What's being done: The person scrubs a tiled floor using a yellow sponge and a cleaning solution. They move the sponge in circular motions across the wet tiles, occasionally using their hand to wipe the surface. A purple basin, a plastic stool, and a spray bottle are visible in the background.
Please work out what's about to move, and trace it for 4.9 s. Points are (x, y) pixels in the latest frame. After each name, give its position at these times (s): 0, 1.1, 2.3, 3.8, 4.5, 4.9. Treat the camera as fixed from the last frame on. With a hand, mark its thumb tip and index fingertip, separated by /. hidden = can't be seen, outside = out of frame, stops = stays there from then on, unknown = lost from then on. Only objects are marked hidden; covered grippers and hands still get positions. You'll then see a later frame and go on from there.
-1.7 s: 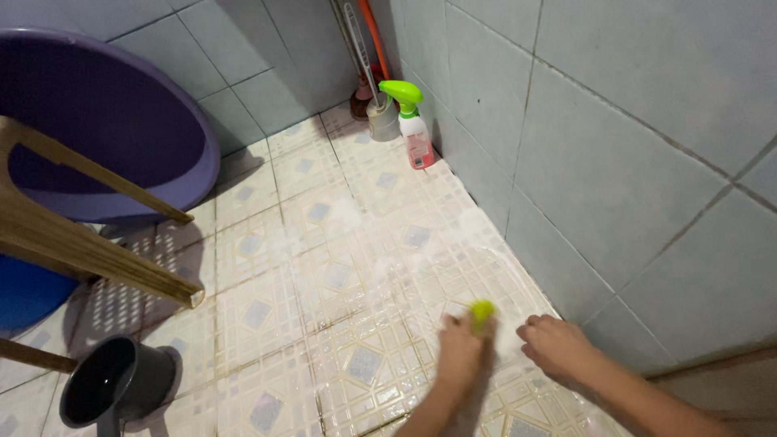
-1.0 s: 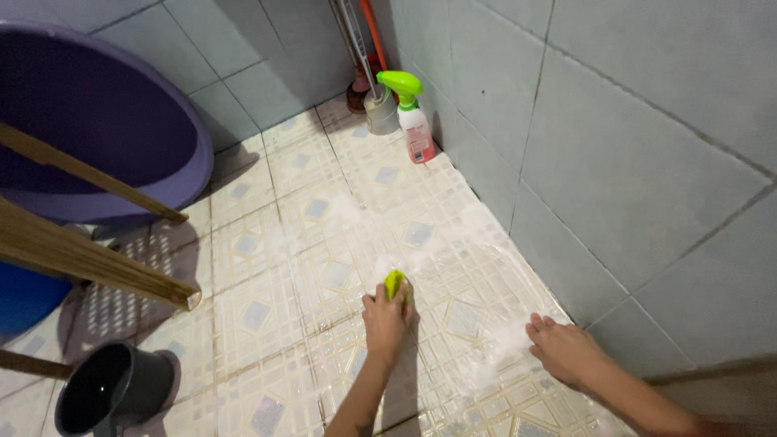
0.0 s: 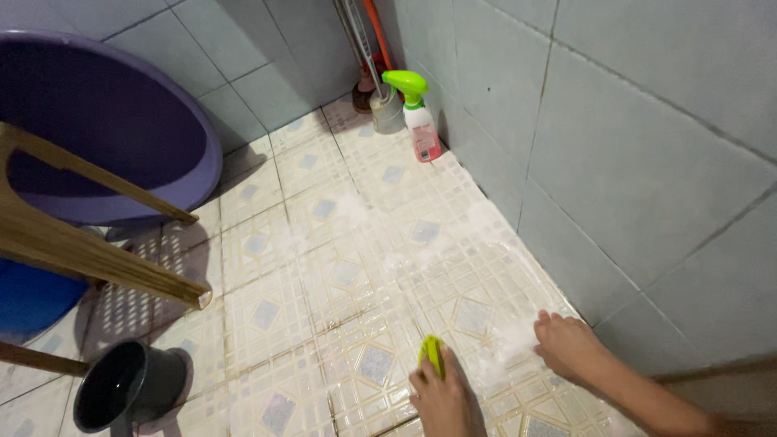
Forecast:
yellow scrubbing sponge: (431, 357) (401, 273) (383, 272) (445, 289) (443, 309) (395, 340)
left hand: (451, 374)/(438, 341) (418, 299)/(413, 267) (396, 289)/(390, 266) (449, 312)/(454, 291) (455, 322)/(443, 299) (350, 391)/(348, 350)
right hand: (540, 352)/(544, 329) (539, 343)/(538, 322) (538, 341)/(538, 324) (543, 336)/(544, 331) (474, 332)/(480, 294) (406, 367)/(399, 313)

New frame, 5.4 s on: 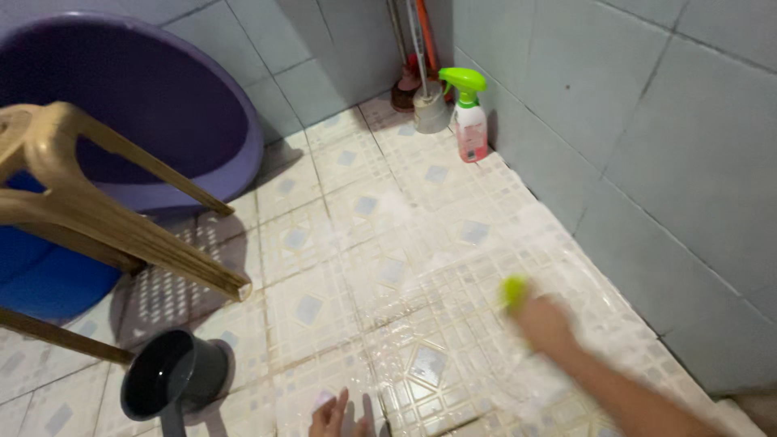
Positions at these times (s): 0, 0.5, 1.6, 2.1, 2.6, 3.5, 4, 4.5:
yellow scrubbing sponge: (516, 295) (567, 272) (508, 270) (440, 303) (577, 268) (563, 253) (459, 388) (585, 337)
left hand: (370, 405)/(353, 374) (374, 398)/(357, 365) (381, 378)/(367, 346) (397, 380)/(383, 347) (408, 389)/(396, 353) (424, 381)/(413, 346) (418, 392)/(408, 355) (407, 404)/(395, 366)
right hand: (499, 316)/(525, 298) (543, 288)/(577, 269) (495, 282)/(521, 256) (435, 315)/(455, 286) (565, 280)/(604, 269) (553, 267)/(581, 254) (488, 399)/(489, 366) (573, 360)/(597, 325)

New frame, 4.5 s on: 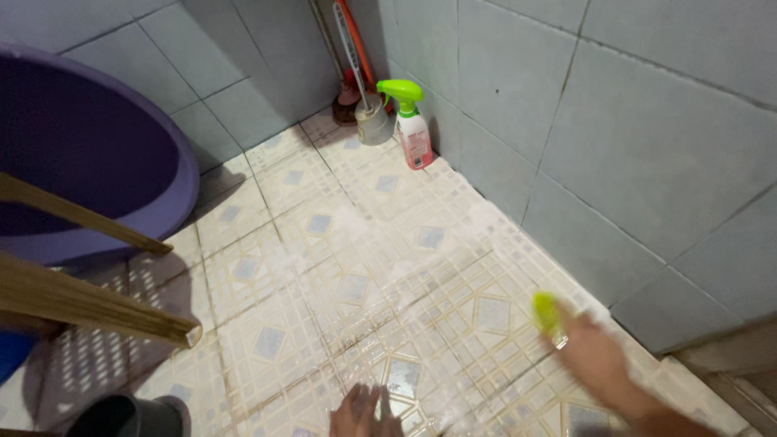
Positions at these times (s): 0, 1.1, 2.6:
yellow scrubbing sponge: (548, 314) (531, 301) (421, 315)
left hand: (392, 414)/(375, 377) (405, 396)/(392, 361) (392, 395)/(373, 366)
right hand: (540, 339)/(556, 301) (524, 320)/(539, 293) (419, 334)/(429, 302)

